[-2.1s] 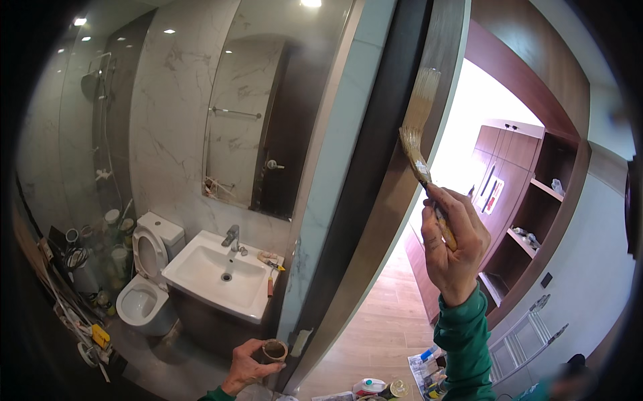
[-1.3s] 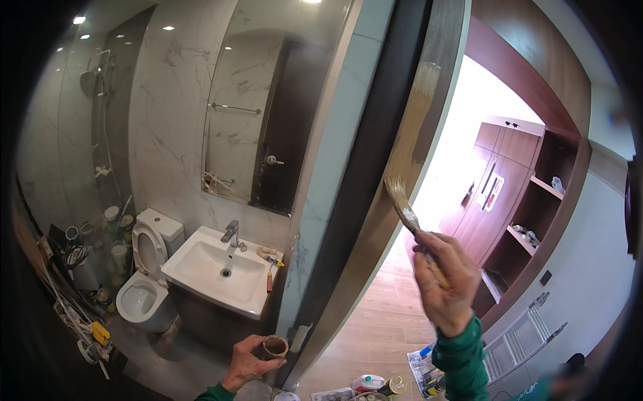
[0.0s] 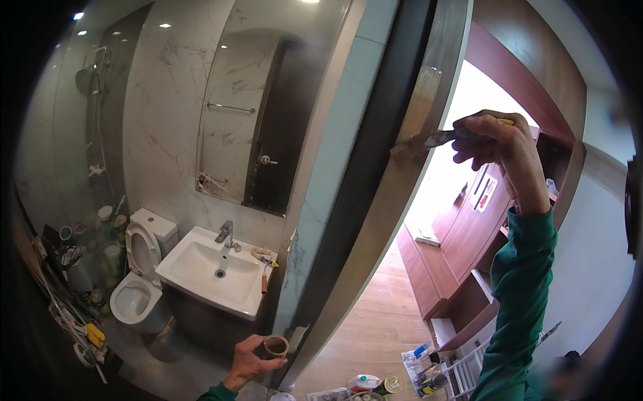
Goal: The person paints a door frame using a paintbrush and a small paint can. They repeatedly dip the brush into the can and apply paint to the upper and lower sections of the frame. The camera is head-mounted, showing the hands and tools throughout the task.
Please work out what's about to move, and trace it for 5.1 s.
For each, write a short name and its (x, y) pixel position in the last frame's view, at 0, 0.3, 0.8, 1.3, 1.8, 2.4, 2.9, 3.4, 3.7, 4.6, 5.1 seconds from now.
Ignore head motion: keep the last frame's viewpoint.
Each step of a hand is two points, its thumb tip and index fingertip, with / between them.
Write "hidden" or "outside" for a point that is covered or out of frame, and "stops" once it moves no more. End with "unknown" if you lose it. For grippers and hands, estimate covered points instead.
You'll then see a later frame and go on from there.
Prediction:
paintbrush with yellow handle: (452, 135) (464, 109) (489, 66) (450, 104) (444, 112) (422, 180) (395, 232) (441, 178) (390, 265) (406, 370) (416, 372)
small paint can: (273, 348) (270, 347) (268, 345) (267, 345) (266, 346) (264, 346) (264, 347) (268, 346) (266, 343) (360, 371) (368, 376)
left hand: (285, 360)/(276, 342) (282, 359)/(273, 342) (280, 357)/(271, 340) (278, 357)/(269, 339) (277, 358)/(267, 340) (274, 359)/(267, 341) (275, 360)/(267, 342) (279, 358)/(271, 340) (279, 354)/(268, 334) (367, 381)/(361, 357) (379, 384)/(371, 364)
right hand: (473, 116)/(461, 124) (490, 93)/(476, 98) (514, 64)/(499, 60) (448, 127)/(455, 108) (443, 135)/(449, 115) (413, 206)/(429, 182) (390, 259)/(401, 237) (433, 205)/(447, 181) (387, 285)/(395, 266) (418, 363)/(409, 365) (428, 370)/(419, 369)

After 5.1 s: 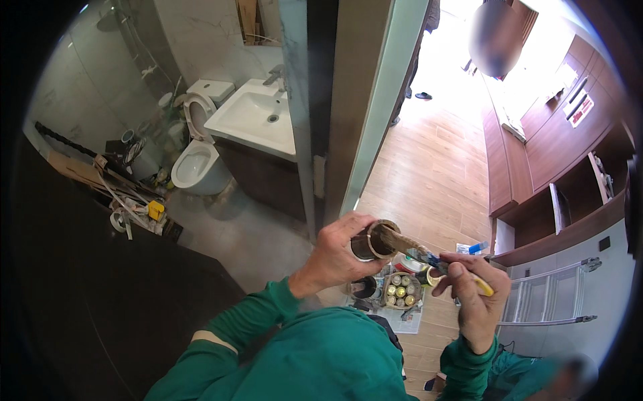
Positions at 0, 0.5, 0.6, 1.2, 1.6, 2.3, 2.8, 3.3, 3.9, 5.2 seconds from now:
paintbrush with yellow handle: (434, 261) (453, 277) (454, 272) (538, 128) hidden hidden hidden hidden hidden hidden
small paint can: (375, 241) (378, 228) (380, 227) (334, 161) (300, 181) (280, 184) (282, 184) (284, 184) (294, 188) (294, 184)
left hand: (386, 259)/(382, 221) (390, 249)/(384, 210) (389, 248)/(383, 210) (353, 184)/(339, 150) (320, 199)/(309, 169) (294, 200)/(286, 172) (295, 201)/(287, 174) (296, 200)/(289, 175) (308, 207)/(298, 180) (304, 200)/(298, 178)
right hand: (450, 265)/(441, 257) (472, 289)/(464, 274) (472, 286)/(466, 270) (531, 190)/(551, 144) unknown

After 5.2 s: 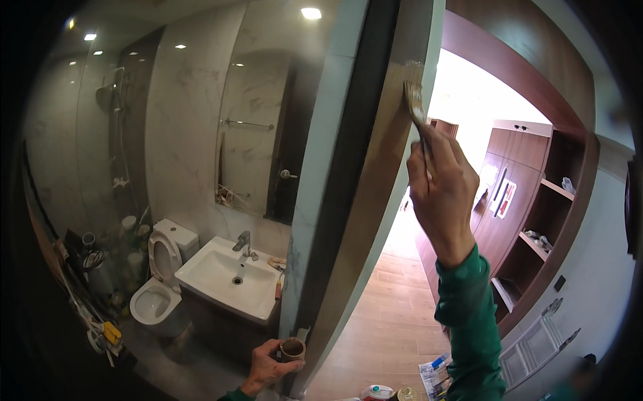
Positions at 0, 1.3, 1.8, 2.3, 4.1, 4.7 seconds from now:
paintbrush with yellow handle: (421, 130) (449, 50) (415, 104) (403, 115) (425, 376) (422, 381)
small paint can: (291, 351) (289, 352) (284, 351) (278, 348) (330, 373) (365, 386)
left hand: (303, 362)/(293, 346) (302, 362)/(294, 346) (296, 363)/(287, 346) (289, 360)/(282, 341) (340, 384)/(333, 365) (356, 392)/(361, 373)
right hand: (416, 148)/(425, 122) (458, 43)/(452, 47) (408, 125)/(417, 95) (398, 138)/(406, 110) (453, 370)/(437, 371) (446, 382)/(431, 377)

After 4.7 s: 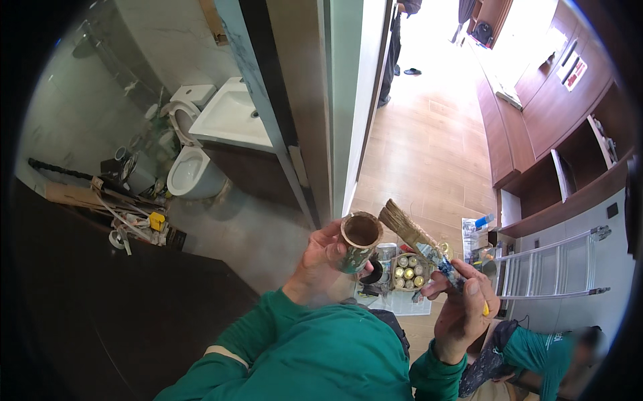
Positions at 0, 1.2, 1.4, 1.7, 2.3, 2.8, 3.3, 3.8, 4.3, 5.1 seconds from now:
paintbrush with yellow handle: (440, 261) (476, 266) (446, 264) (407, 257) (429, 274) (435, 294) (394, 247) hidden hidden hidden
small paint can: (359, 241) (367, 219) (367, 228) (374, 237) (368, 233) (369, 233) (327, 182) (258, 188) (230, 201) (230, 196)
left hand: (340, 249)/(360, 219) (338, 211)/(370, 195) (348, 197)/(373, 204) (364, 201)/(380, 218) (358, 194)/(370, 214) (350, 198)/(363, 213) (311, 154)/(333, 164) (239, 155)/(260, 166) (217, 185)/(230, 183) (220, 175)/(232, 175)
right hand: (475, 281)/(456, 256) (495, 297)/(494, 263) (465, 295)/(463, 263) (417, 277)/(412, 249) (444, 301)/(444, 274) (448, 322)/(453, 297) (433, 295)/(433, 268) unknown

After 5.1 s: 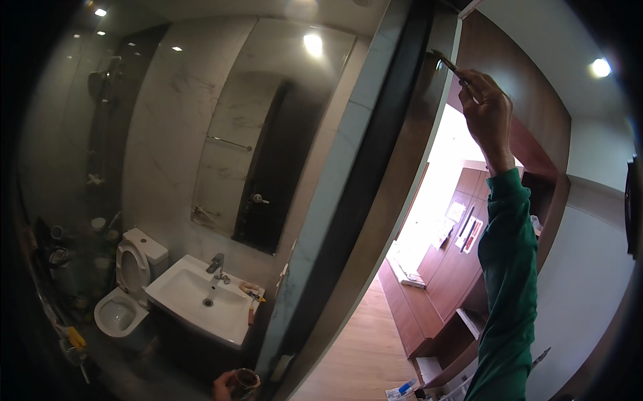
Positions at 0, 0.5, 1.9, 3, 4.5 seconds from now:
paintbrush with yellow handle: (457, 73) (459, 69) (438, 148) (464, 62) (451, 83)
small paint can: (245, 384) (237, 380) (241, 388) (232, 379) (227, 380)
left hand: (233, 366)/(247, 369) (226, 367)/(241, 371) (225, 372)/(241, 376) (222, 363)/(236, 367) (217, 364)/(229, 368)
right hand: (464, 87)/(460, 70) (470, 83)/(462, 67) (455, 166)/(445, 146) (477, 49)/(476, 55) (462, 83)/(459, 81)

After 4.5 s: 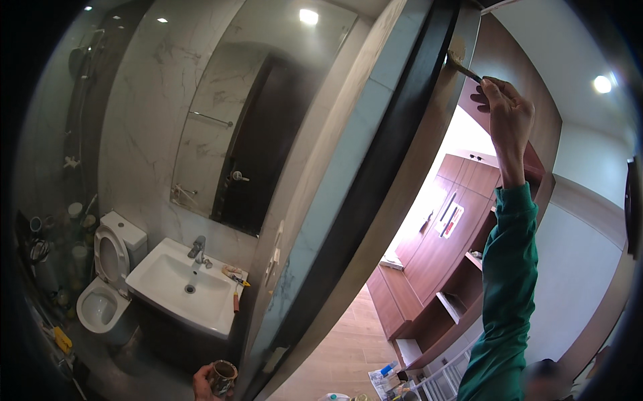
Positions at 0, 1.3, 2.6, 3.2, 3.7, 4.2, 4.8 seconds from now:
paintbrush with yellow handle: (475, 77) (477, 146) (470, 101) (405, 359) (407, 393) (411, 396) (417, 390)
small paint can: (222, 378) (223, 380) (224, 379) (295, 379) (349, 399) (353, 394) (341, 383)
left hand: (209, 362)/(223, 365) (208, 365)/(222, 368) (209, 364)/(225, 367) (276, 361)/(291, 369) (334, 377)/(345, 387) (338, 376)/(349, 384) (326, 367)/(339, 371)
right hand: (487, 80)/(482, 77) (497, 141)/(490, 142) (482, 102)/(476, 101) (435, 348)/(422, 351) (418, 385)/(411, 388) (429, 389)/(418, 391) (434, 389)/(425, 387)

